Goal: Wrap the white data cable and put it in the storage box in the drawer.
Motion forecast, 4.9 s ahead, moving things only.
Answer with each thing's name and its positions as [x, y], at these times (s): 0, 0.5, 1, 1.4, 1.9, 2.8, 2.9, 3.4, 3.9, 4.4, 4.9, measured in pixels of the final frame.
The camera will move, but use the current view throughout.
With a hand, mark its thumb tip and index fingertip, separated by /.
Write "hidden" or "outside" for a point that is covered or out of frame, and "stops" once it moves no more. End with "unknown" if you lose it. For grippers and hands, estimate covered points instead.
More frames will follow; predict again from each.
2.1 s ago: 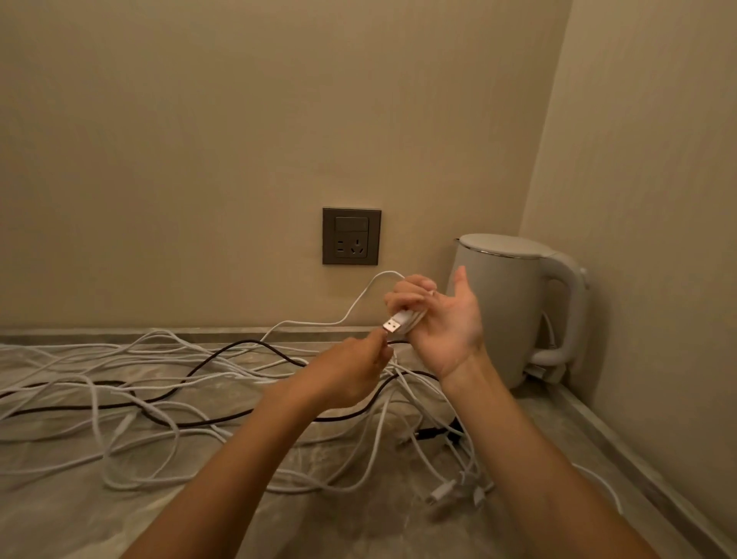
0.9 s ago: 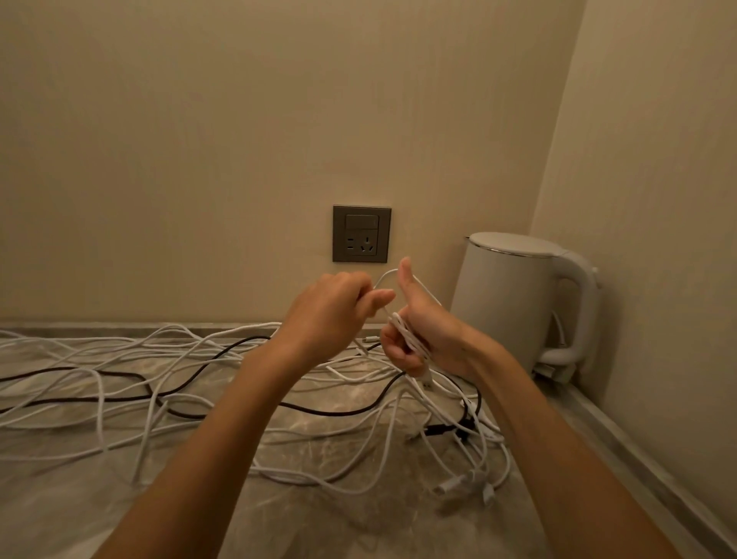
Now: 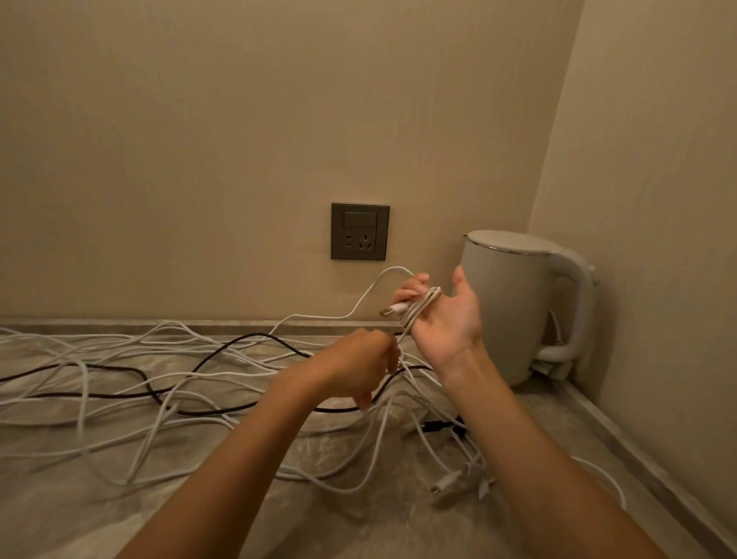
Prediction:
white USB data cable: [419, 307] [427, 309] [403, 330] [403, 293] [430, 292] [407, 314] [406, 303] [423, 291] [413, 322] [416, 299] [425, 319]
left hand: [376, 357]/[392, 372] [375, 330]/[363, 346] [374, 289]/[370, 301] [362, 330]/[386, 334] [379, 360]/[383, 383] [376, 284]/[371, 311] [372, 293]/[375, 316] [406, 349]/[391, 370] [377, 294]/[367, 320] [372, 297]/[356, 330] [344, 263]/[351, 297]
right hand: [456, 264]/[428, 276] [445, 266]/[409, 312] [404, 261]/[405, 343] [438, 246]/[416, 301] [464, 249]/[416, 279] [423, 250]/[417, 334] [432, 244]/[419, 318] [464, 240]/[407, 270] [410, 275]/[411, 351] [444, 246]/[436, 314] [471, 260]/[445, 315]

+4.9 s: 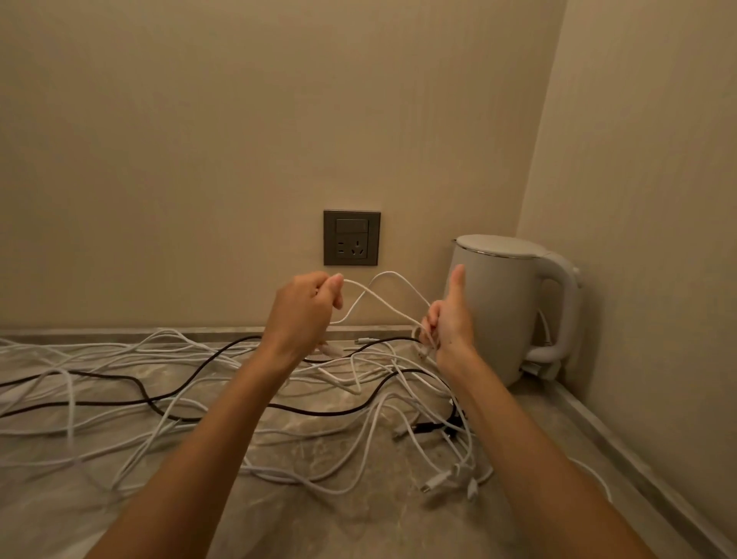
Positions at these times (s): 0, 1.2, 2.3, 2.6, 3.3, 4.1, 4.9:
white USB data cable: [415, 323] [388, 311] [393, 310] [387, 323] [361, 297] [352, 301] [368, 315]
left hand: [335, 269]/[342, 303] [382, 287]/[375, 323] [389, 282]/[382, 328] [391, 284]/[380, 322] [348, 264]/[354, 294] [344, 262]/[341, 275] [337, 309]/[339, 321]
right hand: [458, 264]/[434, 318] [397, 255]/[409, 328] [405, 256]/[404, 330] [419, 258]/[400, 324] [388, 263]/[362, 293] [373, 281]/[364, 305] [381, 294]/[391, 310]

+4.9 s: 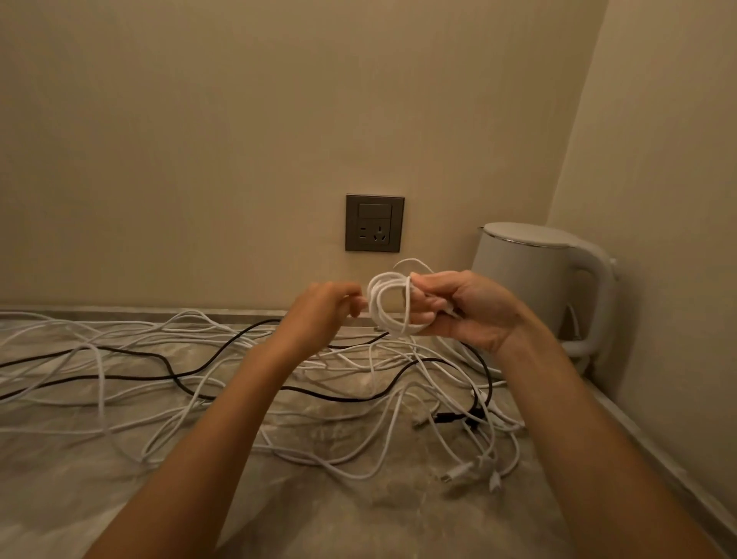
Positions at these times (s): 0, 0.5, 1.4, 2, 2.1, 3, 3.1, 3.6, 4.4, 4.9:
white USB data cable: [391, 302] [381, 304] [405, 273] [388, 311] [395, 300] [410, 270] [411, 273] [416, 282] [398, 283] [400, 292]
left hand: [359, 296]/[360, 308] [378, 251]/[378, 273] [372, 294]/[370, 316] [384, 262]/[382, 284] [386, 264]/[385, 289] [393, 306]/[407, 302] [393, 304]/[400, 297] [410, 303]/[397, 281] [403, 281]/[405, 291] [398, 287]/[400, 291]
right hand: [406, 281]/[417, 298] [388, 288]/[382, 305] [422, 257]/[418, 270] [392, 294]/[386, 309] [402, 284]/[392, 294] [424, 258]/[407, 256] [422, 262]/[402, 259] [403, 284]/[389, 286] [403, 244]/[366, 280] [398, 262]/[376, 288]

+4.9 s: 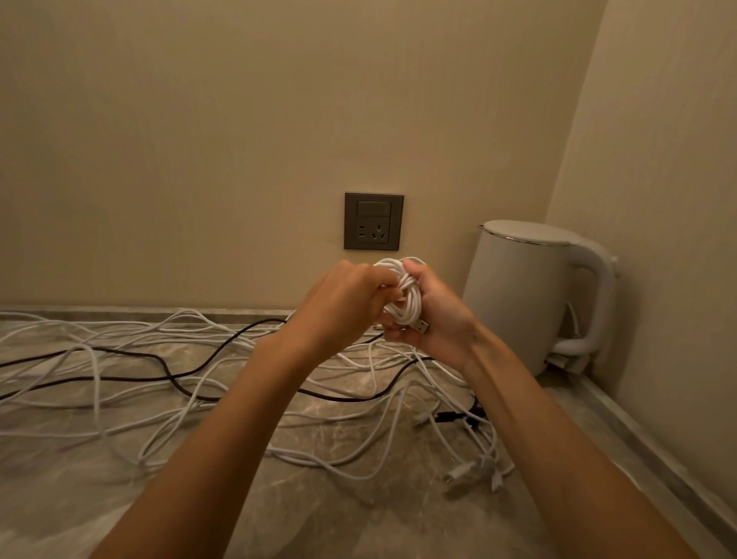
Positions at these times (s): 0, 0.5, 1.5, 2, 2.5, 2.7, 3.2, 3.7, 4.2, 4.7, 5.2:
white USB data cable: [401, 290] [401, 292] [405, 300] [401, 311] [399, 288] [399, 279] [391, 290] [364, 289] [369, 296] [368, 308] [363, 305]
left hand: [399, 285]/[401, 289] [391, 299]/[398, 295] [399, 295]/[401, 281] [394, 309]/[396, 284] [373, 272]/[380, 271] [362, 260]/[374, 279] [374, 264]/[387, 265] [349, 282]/[349, 286] [355, 284]/[355, 290] [357, 290]/[366, 294] [350, 297]/[362, 296]
right hand: [398, 260]/[377, 286] [403, 259]/[379, 290] [396, 261]/[375, 287] [390, 276]/[376, 304] [406, 263]/[376, 278] [413, 254]/[378, 269] [401, 252]/[364, 288] [379, 277]/[362, 280] [384, 286]/[367, 301] [372, 291]/[354, 303] [366, 288]/[354, 285]

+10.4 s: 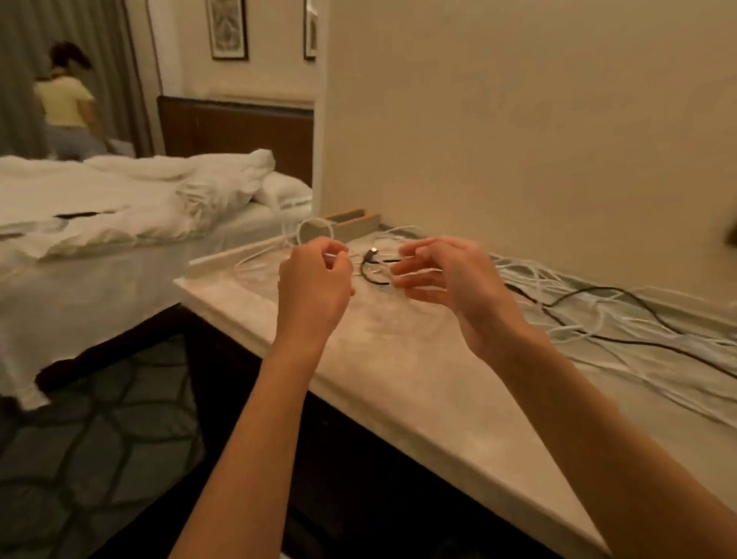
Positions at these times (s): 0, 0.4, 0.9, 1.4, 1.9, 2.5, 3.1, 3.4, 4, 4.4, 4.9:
left hand: [349, 250]/[363, 247] [652, 278]/[643, 262] outside outside outside outside outside outside outside outside outside
right hand: [427, 256]/[404, 254] outside/[733, 302] outside outside outside outside outside outside outside outside outside

